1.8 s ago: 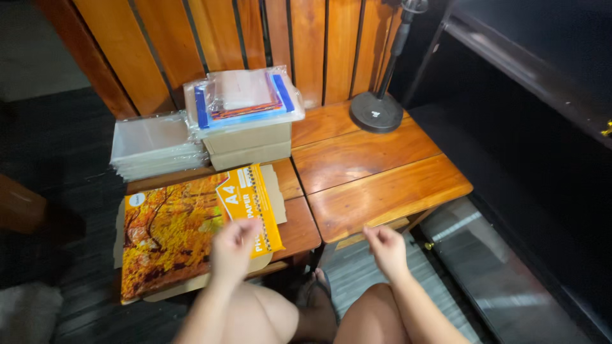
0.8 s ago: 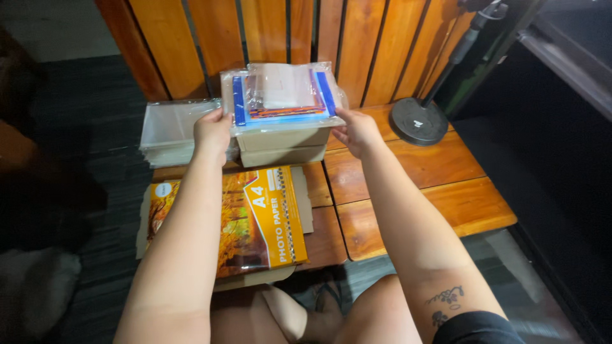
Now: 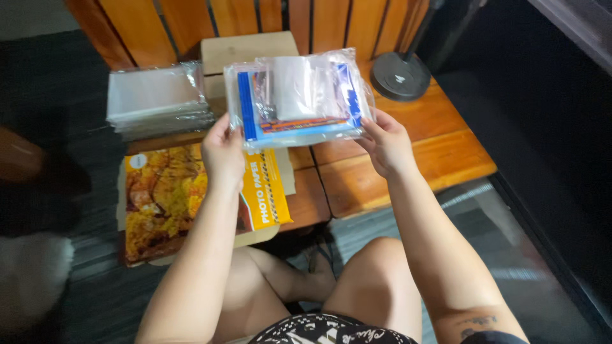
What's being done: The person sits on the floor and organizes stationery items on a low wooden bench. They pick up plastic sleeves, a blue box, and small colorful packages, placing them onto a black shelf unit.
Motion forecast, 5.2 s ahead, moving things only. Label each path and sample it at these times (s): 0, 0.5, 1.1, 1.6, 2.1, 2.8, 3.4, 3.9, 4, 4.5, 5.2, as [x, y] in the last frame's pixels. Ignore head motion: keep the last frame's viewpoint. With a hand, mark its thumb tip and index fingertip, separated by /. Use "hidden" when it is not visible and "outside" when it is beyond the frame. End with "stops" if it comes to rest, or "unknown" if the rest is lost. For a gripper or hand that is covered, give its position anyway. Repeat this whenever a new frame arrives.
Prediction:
small pack of clear plastic bags: [298, 89] [368, 147] [378, 157] [377, 160] [378, 162] [303, 152] [225, 180] stops
blue pack with colorful printed packets: [298, 107] [368, 163] [377, 170] [375, 171] [375, 171] [375, 171] [375, 171] [375, 171] [375, 171] [375, 165] [409, 172]
wrapped pack of large clear sleeves: [298, 109] [367, 161] [375, 167] stops
left hand: [241, 124]/[232, 109] [311, 168]/[305, 153] [320, 177]/[313, 165] [348, 170]/[340, 162] [347, 170]/[341, 164] [275, 166]/[271, 161] [198, 198]/[189, 196] [293, 183]/[289, 174] [322, 189]/[318, 178] [339, 183]/[329, 171] [365, 181]/[359, 170]
right hand: [360, 118]/[361, 107] [416, 184]/[419, 173] [417, 190]/[426, 182] [399, 182]/[404, 179] [397, 185]/[407, 181] [334, 174]/[336, 166] [258, 197]/[259, 184] [371, 174]/[375, 166] [402, 176]/[409, 167] [417, 190]/[419, 186] [437, 202]/[439, 195]

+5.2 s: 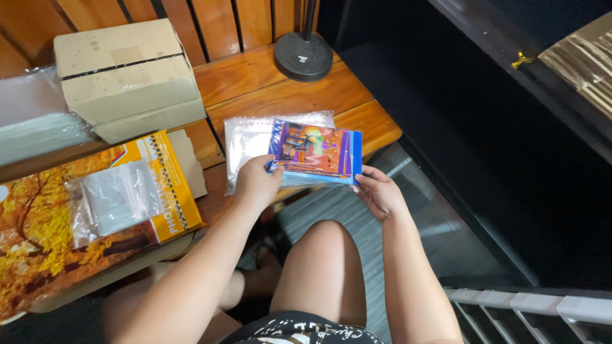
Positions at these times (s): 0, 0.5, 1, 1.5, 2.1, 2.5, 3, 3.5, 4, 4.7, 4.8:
blue pack with colorful printed packets: [316, 151] [355, 135] [364, 125] [369, 120] stops
wrapped pack of large clear sleeves: [268, 148] [268, 148] [268, 148] [268, 148] [283, 150] [282, 156] [282, 158] [285, 157] [286, 156] [333, 125] [378, 104]
left hand: [279, 168]/[273, 158] [322, 145]/[315, 128] [307, 182]/[304, 164] [255, 187]/[248, 174] [238, 172]/[233, 169] [232, 176]/[227, 175] [233, 182]/[228, 177] [233, 181]/[225, 174] [233, 177]/[224, 172] [237, 143]/[229, 128] [255, 125]/[244, 105]
right hand: [353, 176]/[354, 168] [377, 171]/[382, 166] [377, 161]/[384, 160] [373, 157]/[375, 162] [334, 167]/[338, 167] [331, 177]/[336, 177] [329, 182]/[337, 180] [332, 181]/[338, 182] [332, 182]/[338, 181] [422, 169]/[434, 170] [483, 163]/[502, 165]

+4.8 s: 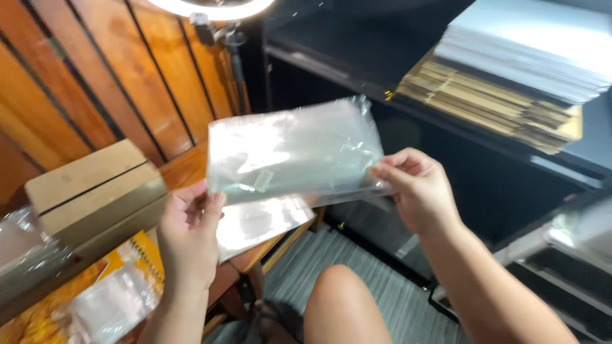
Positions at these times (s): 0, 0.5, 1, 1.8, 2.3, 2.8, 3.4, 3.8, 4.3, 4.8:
wrapped pack of large clear sleeves: [295, 155] [467, 36] [547, 7] [545, 12] [537, 25] [535, 28] hidden hidden hidden hidden
thin stack of large clear sleeves: [260, 223] [260, 223] [260, 223] [260, 223] [260, 223] [260, 223] [260, 223] [256, 215] [245, 213] [245, 213]
left hand: [219, 197]/[207, 186] [362, 51]/[352, 37] outside outside outside/[435, 14] [357, 118]/[357, 112] [212, 244]/[207, 242] [218, 255]/[210, 251] [228, 258]/[219, 247] [233, 259]/[221, 246]
right hand: [377, 169]/[388, 166] [579, 66]/[605, 70] outside outside outside [593, 124]/[607, 124] [359, 172]/[364, 167] [301, 217]/[308, 206] [303, 223]/[306, 207] [302, 226]/[304, 210]

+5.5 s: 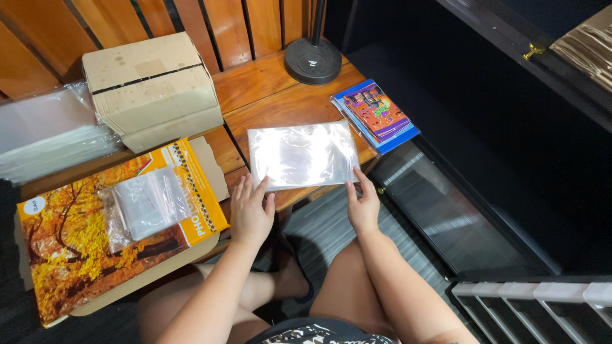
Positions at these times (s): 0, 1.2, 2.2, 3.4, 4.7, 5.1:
left hand: [272, 194]/[267, 178] [273, 194]/[267, 179] [273, 195]/[267, 179] [273, 195]/[266, 179] [277, 188]/[260, 170] [278, 188]/[261, 167]

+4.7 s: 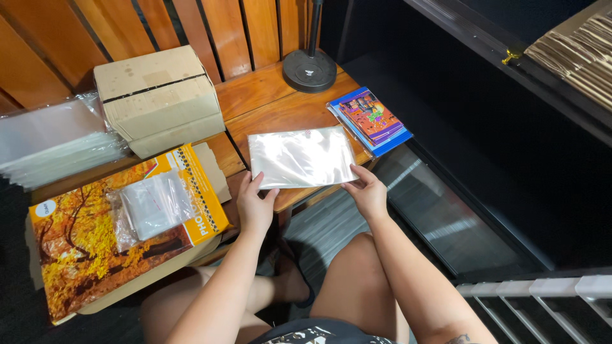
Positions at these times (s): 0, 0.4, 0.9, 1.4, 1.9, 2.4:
thin stack of large clear sleeves: [302, 158] [301, 158] [308, 159] [372, 105] outside outside
left hand: [276, 191]/[260, 174] [277, 191]/[261, 171] [281, 190]/[265, 165] [322, 154]/[298, 112] outside outside
right hand: [342, 185]/[354, 165] [340, 184]/[349, 165] [348, 183]/[355, 166] [440, 149]/[459, 122] outside outside

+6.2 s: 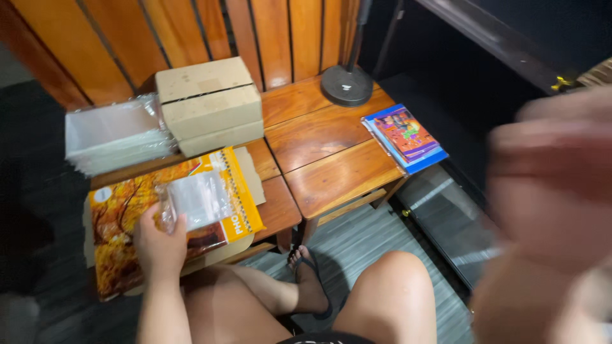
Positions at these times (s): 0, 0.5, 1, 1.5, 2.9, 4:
small pack of clear plastic bags: [196, 201] [203, 198] [206, 202] [236, 194] [313, 139] [316, 146]
left hand: [182, 215]/[158, 205] [182, 216]/[161, 208] [188, 220]/[174, 208] [217, 215]/[215, 201] [303, 166]/[292, 143] [296, 266]/[284, 264]

